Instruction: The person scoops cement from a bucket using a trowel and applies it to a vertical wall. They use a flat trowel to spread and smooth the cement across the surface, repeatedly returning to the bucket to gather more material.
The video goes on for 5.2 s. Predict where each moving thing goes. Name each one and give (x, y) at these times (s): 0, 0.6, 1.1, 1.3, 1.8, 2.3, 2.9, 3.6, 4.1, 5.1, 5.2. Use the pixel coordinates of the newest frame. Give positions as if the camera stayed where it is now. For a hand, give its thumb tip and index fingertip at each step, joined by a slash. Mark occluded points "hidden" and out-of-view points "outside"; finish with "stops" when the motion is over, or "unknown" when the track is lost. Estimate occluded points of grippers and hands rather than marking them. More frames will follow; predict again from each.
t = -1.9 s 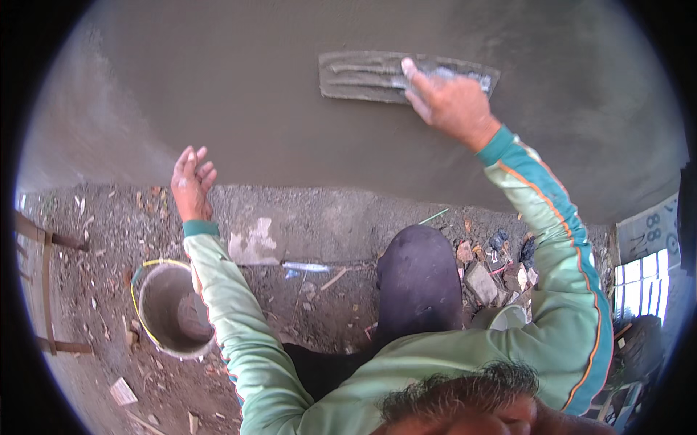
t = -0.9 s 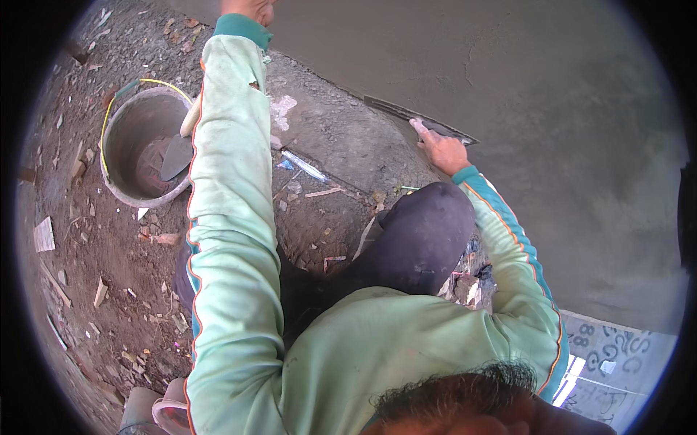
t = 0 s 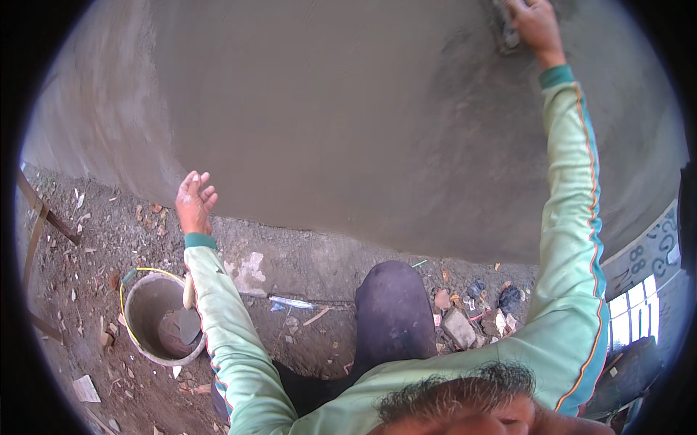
flat rectangular plastering trowel: (505, 20) (346, 166) (328, 70) outside (569, 1) outside outside (382, 184) (456, 100) (414, 178) (394, 191)
left hand: (197, 175)/(198, 172) (178, 166)/(181, 163) (173, 167)/(176, 162) (177, 172)/(179, 167) (177, 180)/(179, 176) (200, 172)/(200, 169) (228, 181)/(226, 179) (201, 176)/(201, 175) (216, 187)/(217, 185) (213, 185)/(212, 183) (210, 187)/(210, 185)
right hand: outside (372, 185)/(357, 156) (344, 101)/(332, 72) outside outside outside outside (401, 185)/(398, 171) (448, 70)/(449, 56) (421, 211)/(421, 212) (409, 231)/(414, 224)

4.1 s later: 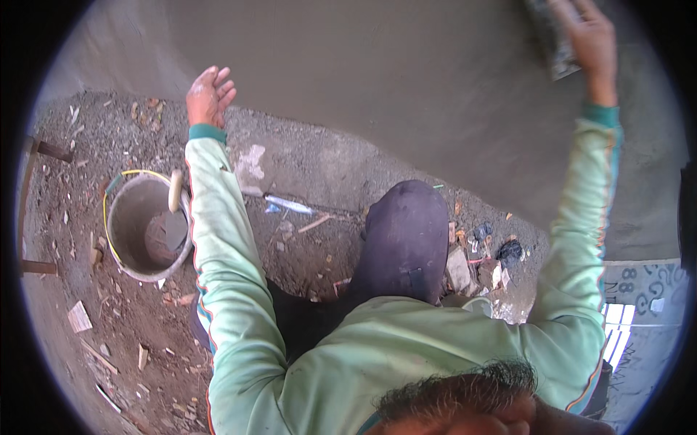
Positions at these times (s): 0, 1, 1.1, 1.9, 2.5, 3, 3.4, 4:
flat rectangular plastering trowel: (553, 33) (469, 97) (439, 103) (424, 39) hidden (440, 90) hidden hidden
left hand: (215, 69)/(218, 67) (210, 67)/(212, 65) (207, 69)/(209, 68) (209, 64)/(216, 61) (195, 64)/(199, 63) (211, 67)/(215, 66) (206, 83)/(210, 80) (211, 79)/(215, 76)
right hand: outside (467, 137)/(466, 138) (444, 154)/(452, 148) (421, 67)/(435, 58) unknown

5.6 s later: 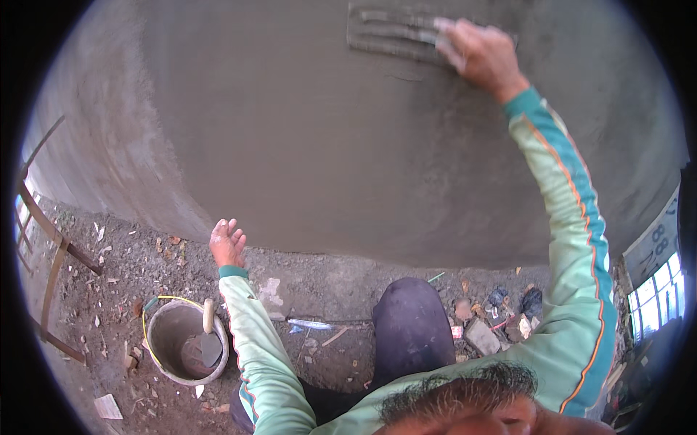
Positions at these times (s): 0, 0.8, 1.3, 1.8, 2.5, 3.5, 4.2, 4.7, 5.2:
flat rectangular plastering trowel: (425, 37) (395, 109) (483, 46) (423, 145) (502, 9) (453, 188) (404, 246) (435, 102) (510, 35)
left hand: (222, 222)/(224, 220) (230, 234)/(232, 234) (218, 233)/(220, 232) (225, 243)/(227, 242) (229, 231)/(232, 229) (227, 230)/(227, 230) (232, 230)/(233, 229) (224, 232)/(225, 232) (224, 229)/(226, 228)
right hand: (444, 44)/(443, 26) (411, 110)/(406, 93) (492, 41)/(493, 24) (434, 159)/(434, 131) outside (463, 188)/(456, 182) (406, 263)/(413, 254) (446, 124)/(453, 114) (498, 43)/(504, 38)

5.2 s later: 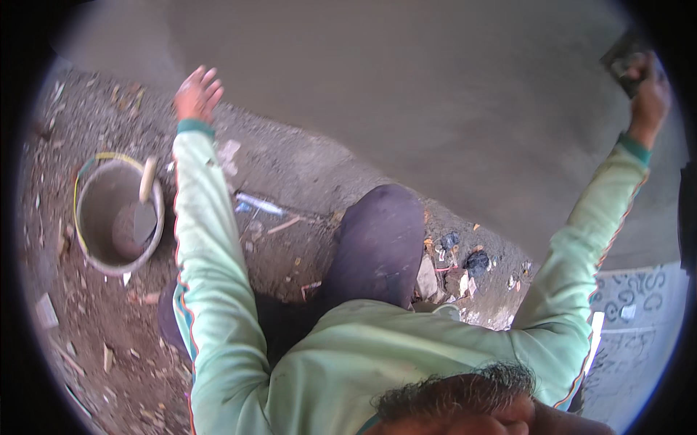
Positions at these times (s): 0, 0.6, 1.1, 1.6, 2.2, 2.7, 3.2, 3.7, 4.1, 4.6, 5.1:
flat rectangular plastering trowel: (628, 61) (338, 117) outside hidden (351, 143) (452, 49) (569, 49) hidden (522, 28) (405, 159) (566, 36)
left hand: (199, 68)/(202, 69) (169, 63)/(179, 54) (179, 64)/(184, 61) (167, 69)/(171, 68) (177, 66)/(181, 64) (185, 68)/(188, 68) (175, 83)/(179, 81) (188, 90)/(192, 91) (194, 103)/(198, 105) (193, 81)/(195, 80) (203, 87)/(203, 89)
right hand: (616, 55)/(620, 56) (339, 139)/(349, 130) outside unknown

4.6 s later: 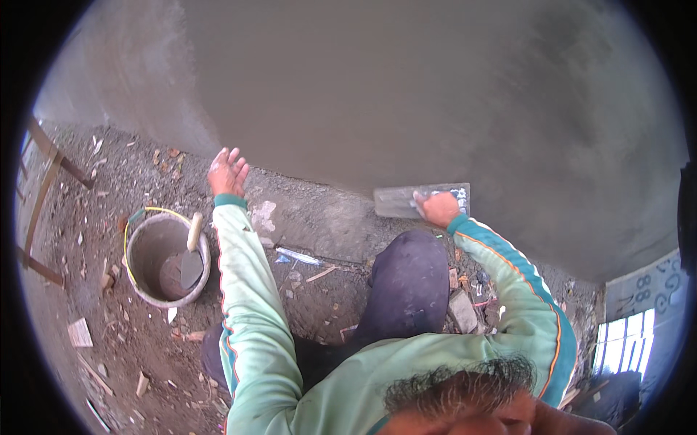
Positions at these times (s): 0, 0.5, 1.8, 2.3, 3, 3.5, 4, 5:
flat rectangular plastering trowel: (420, 200) (513, 37) (364, 187) (384, 69) (328, 133) (331, 5) (327, 94) (136, 214)
left hand: (224, 151)/(226, 150) (233, 157)/(233, 158) (216, 159)/(223, 150) (228, 145)/(230, 144) (254, 153)/(257, 154) (250, 143)/(252, 142) (188, 141)/(193, 128) (285, 87)/(297, 95)
right hand: (422, 198)/(419, 182) (478, 9)/outside (371, 205)/(364, 198) (387, 86)/(385, 75) (342, 154)/(334, 146) (346, 10)/outside (332, 126)/(325, 114) unknown

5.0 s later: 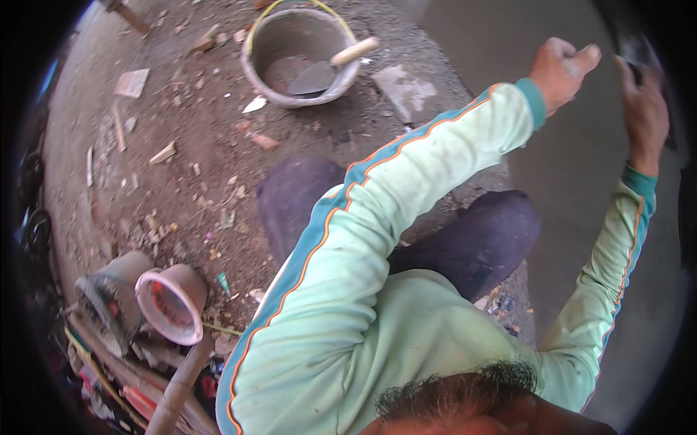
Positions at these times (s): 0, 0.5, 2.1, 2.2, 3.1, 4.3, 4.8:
flat rectangular plastering trowel: outside (216, 10) (245, 34) (246, 33) (248, 36) (237, 45) (229, 50)
pointed trowel with wooden handle: (329, 66) (330, 69) (289, 84) (282, 92) (283, 96) (317, 111) (286, 106)
left hand: (583, 47)/(571, 55) (217, 6)/(228, 4) (234, 42)/(247, 37) (236, 42)/(249, 37) (235, 42)/(245, 34) (236, 46)/(246, 39) (229, 55)/(231, 50)

